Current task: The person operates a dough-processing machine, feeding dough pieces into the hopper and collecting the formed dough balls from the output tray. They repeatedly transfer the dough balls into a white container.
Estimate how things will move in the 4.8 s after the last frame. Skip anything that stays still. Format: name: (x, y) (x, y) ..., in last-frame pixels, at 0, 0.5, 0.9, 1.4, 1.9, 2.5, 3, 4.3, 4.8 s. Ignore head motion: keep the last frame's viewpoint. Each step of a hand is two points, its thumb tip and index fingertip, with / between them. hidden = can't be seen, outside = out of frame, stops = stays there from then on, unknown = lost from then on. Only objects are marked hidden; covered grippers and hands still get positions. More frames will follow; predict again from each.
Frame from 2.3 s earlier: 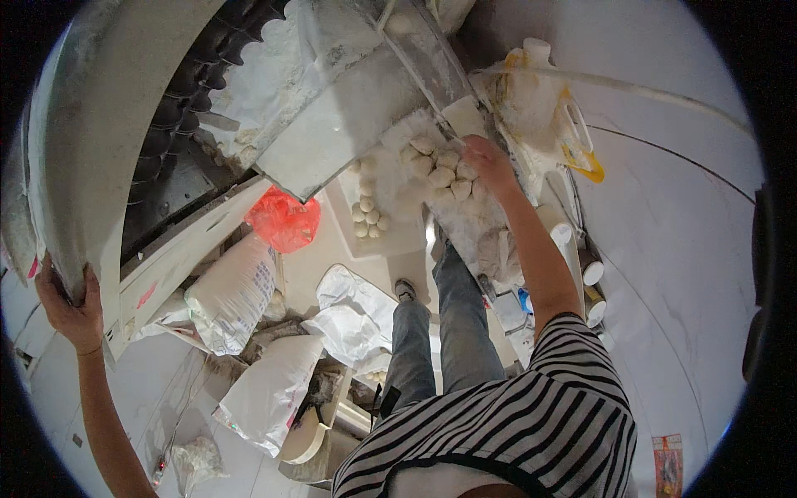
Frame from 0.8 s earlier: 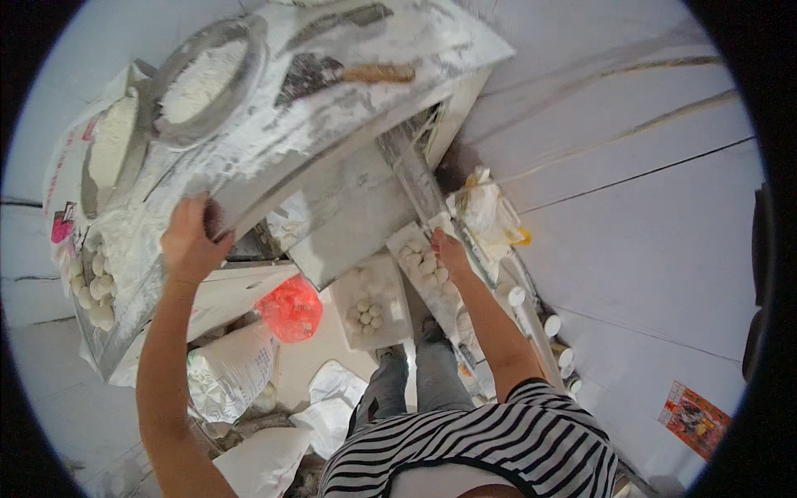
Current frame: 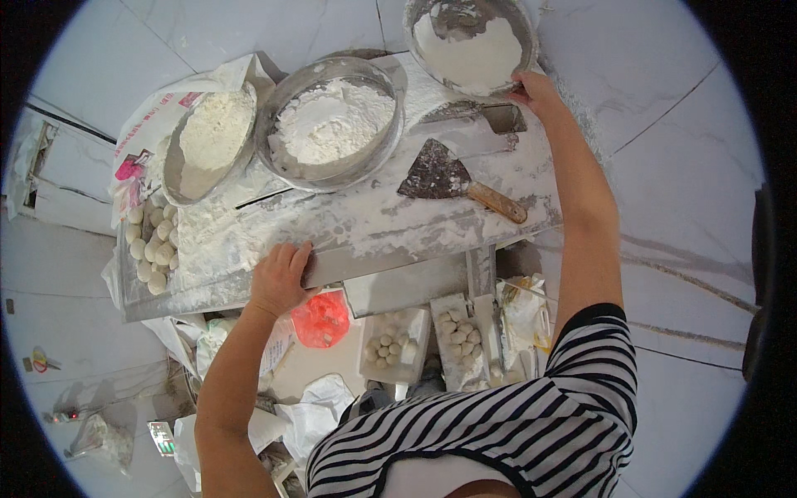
small steel flour bowl: (471, 40) (491, 45) (475, 29) (475, 29) (475, 29) (475, 29) hidden hidden hidden
left hand: (314, 285)/(309, 244) (311, 290)/(306, 244) (319, 286)/(310, 243) (338, 279)/(330, 241) (167, 283)/(121, 276) (166, 165)/(160, 158) (140, 220)/(134, 207) (252, 239)/(228, 236) (255, 241)/(233, 240)
right hand: (511, 74)/(510, 78) (538, 87)/(534, 81) (507, 121)/(512, 93) (414, 105)/(416, 76) (278, 238)/(267, 210) (307, 245)/(300, 218) (282, 251)/(278, 223) (490, 373)/(497, 375) (481, 347)/(488, 356)

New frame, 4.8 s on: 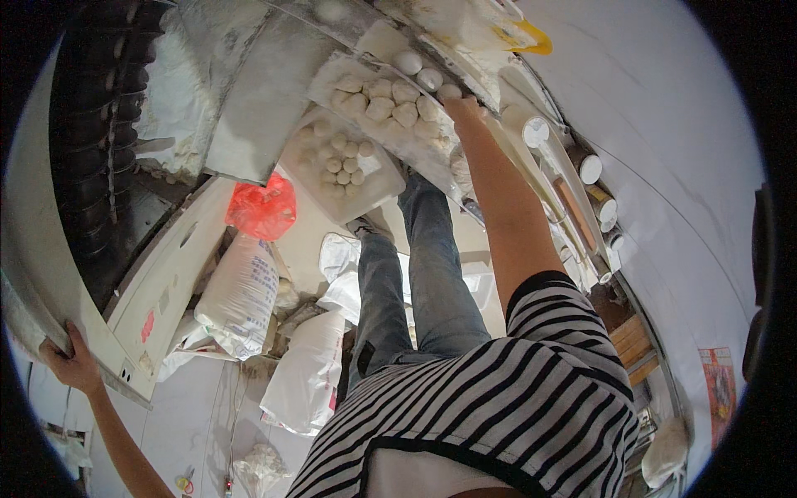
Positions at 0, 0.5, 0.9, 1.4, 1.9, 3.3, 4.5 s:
round dough ball: (428, 78) (428, 78) (414, 64) hidden hidden hidden hidden
round dough ball: (407, 61) (407, 61) (407, 61) (407, 61) (387, 39) hidden hidden
left hand: (64, 321)/(61, 343) (68, 321)/(63, 343) (66, 325)/(64, 347) (69, 323)/(63, 343) (68, 330)/(61, 344) (77, 328)/(71, 355) (77, 331)/(70, 354)
right hand: (442, 95)/(464, 101) (431, 114)/(447, 106) (408, 66)/(433, 73) (382, 65)/(398, 39) (392, 47)/(412, 29) (376, 37)/(378, 39) (357, 29)/(348, 29)

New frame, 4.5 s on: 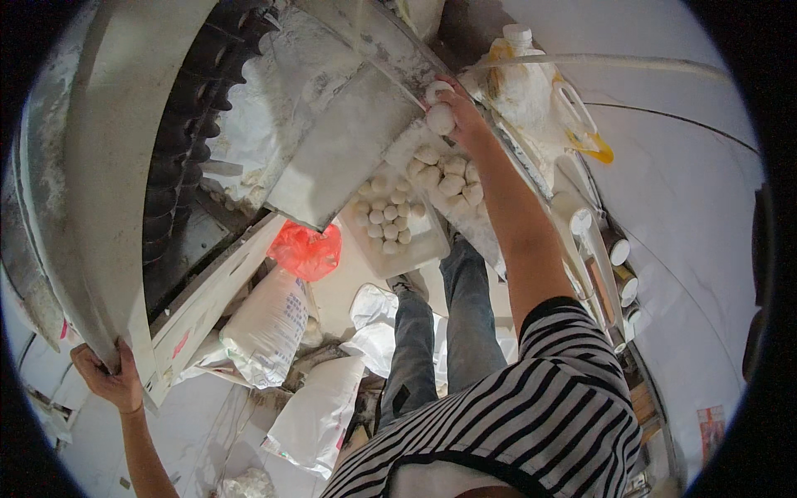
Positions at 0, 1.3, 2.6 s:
round dough ball: (438, 92) (445, 111) hidden
right hand: (438, 101)/(427, 98) (446, 86)/(440, 91) (452, 85)/(443, 87)

